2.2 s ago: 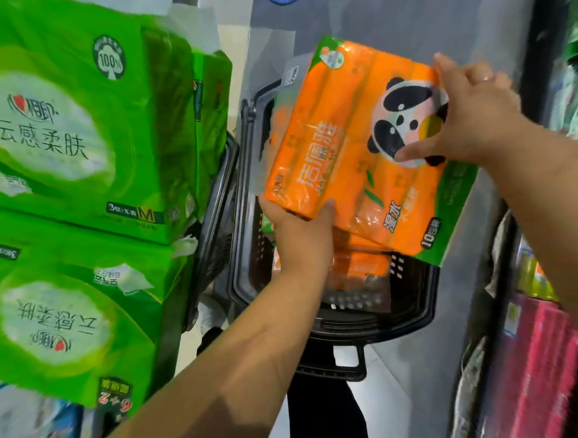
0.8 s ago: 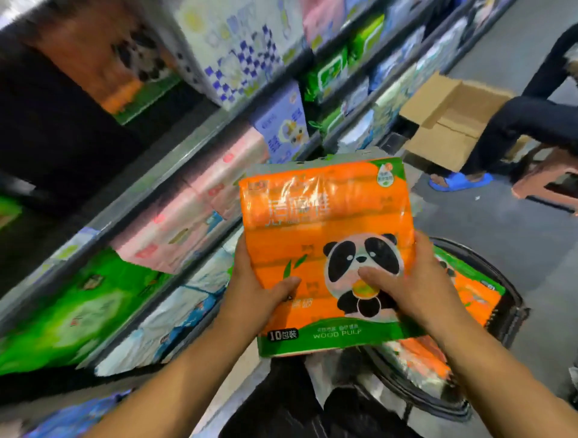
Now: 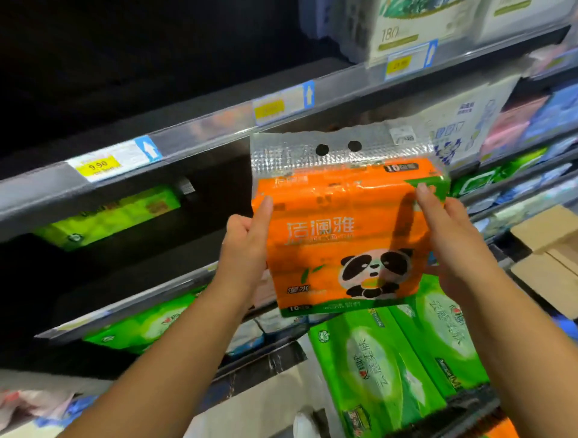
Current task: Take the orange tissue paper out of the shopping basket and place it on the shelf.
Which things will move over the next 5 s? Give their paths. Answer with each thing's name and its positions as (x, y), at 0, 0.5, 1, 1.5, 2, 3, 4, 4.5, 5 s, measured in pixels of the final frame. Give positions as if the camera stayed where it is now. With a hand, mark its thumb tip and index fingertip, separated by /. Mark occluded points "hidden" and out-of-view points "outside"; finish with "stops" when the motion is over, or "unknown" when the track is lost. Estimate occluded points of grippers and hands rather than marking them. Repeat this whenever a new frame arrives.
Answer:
orange panda tissue pack: (348, 230) (354, 179) (358, 173) (346, 152) (344, 154) (307, 142) (314, 120) (327, 142) (327, 142)
left hand: (268, 190)/(268, 220) (282, 178)/(252, 150) (313, 183)/(285, 151) (313, 189)/(278, 153) (305, 194)/(285, 162) (295, 198)/(275, 177) unknown
right hand: (423, 177)/(417, 189) (427, 143)/(457, 120) (413, 152)/(409, 132) (368, 166)/(401, 123) (359, 172)/(393, 135) (336, 170)/(353, 148) (331, 177)/(336, 181) (380, 214)/(390, 191) (442, 361)/(465, 337)

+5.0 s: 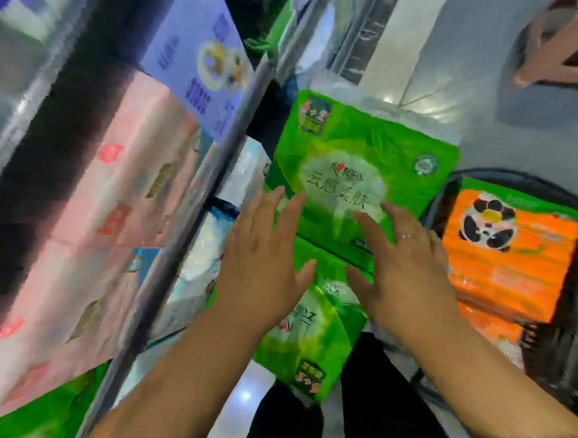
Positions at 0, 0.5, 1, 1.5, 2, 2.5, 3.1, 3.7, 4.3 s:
orange panda tissue pack: (510, 253) (510, 253) (525, 253) (526, 253) outside outside hidden hidden hidden
left hand: (313, 263)/(296, 195) (428, 336)/(438, 277) (480, 273)/(459, 230) (493, 251)/(460, 223) (480, 242)/(482, 268) (514, 392)/(511, 433) outside unknown
right hand: (347, 277)/(360, 217) (471, 349)/(502, 313) (527, 289)/(571, 270) (542, 246)/(564, 243) outside outside outside unknown

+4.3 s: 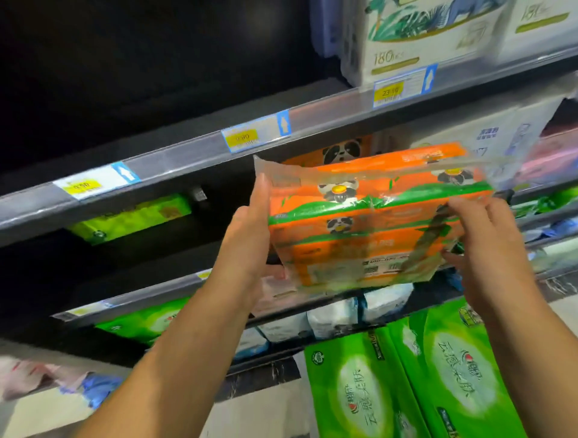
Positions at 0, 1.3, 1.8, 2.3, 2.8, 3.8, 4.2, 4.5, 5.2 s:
orange panda tissue pack: (370, 217) (334, 180) (344, 183) (330, 178) (327, 170) (333, 174) stops
left hand: (257, 166)/(293, 197) (284, 206)/(266, 202) (296, 181)/(285, 184) (309, 206)/(294, 194) (303, 198)/(279, 188) (331, 302)/(340, 268) outside/(455, 428) outside outside
right hand: (452, 194)/(453, 200) (407, 175)/(416, 158) (394, 163)/(419, 140) (338, 202)/(380, 166) (334, 198)/(368, 172) (374, 330)/(399, 306) outside outside outside

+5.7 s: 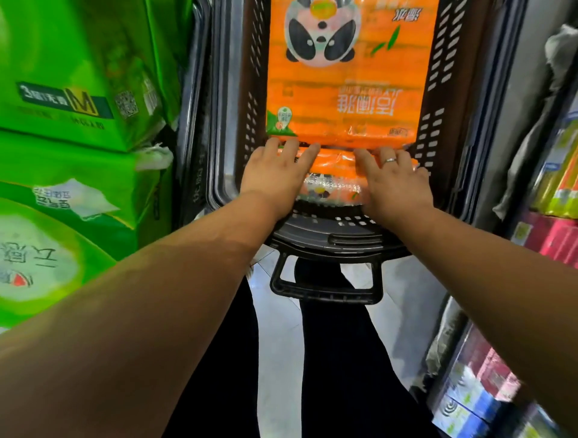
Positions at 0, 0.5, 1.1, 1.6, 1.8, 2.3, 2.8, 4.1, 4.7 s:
orange panda tissue pack: (334, 173) (329, 192) (305, 238) hidden hidden hidden hidden hidden hidden
left hand: (286, 183)/(311, 134) (279, 209)/(302, 160) (236, 255)/(235, 163) unknown
right hand: (363, 189)/(361, 143) (357, 214)/(358, 166) (376, 271)/(375, 170) unknown

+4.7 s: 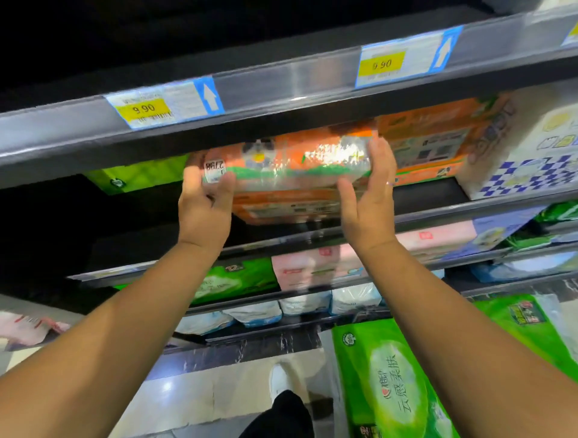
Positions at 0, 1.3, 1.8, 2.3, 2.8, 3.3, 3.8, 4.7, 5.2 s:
orange panda tissue pack: (289, 172) hidden hidden (288, 113) (286, 106) (299, 139) stops

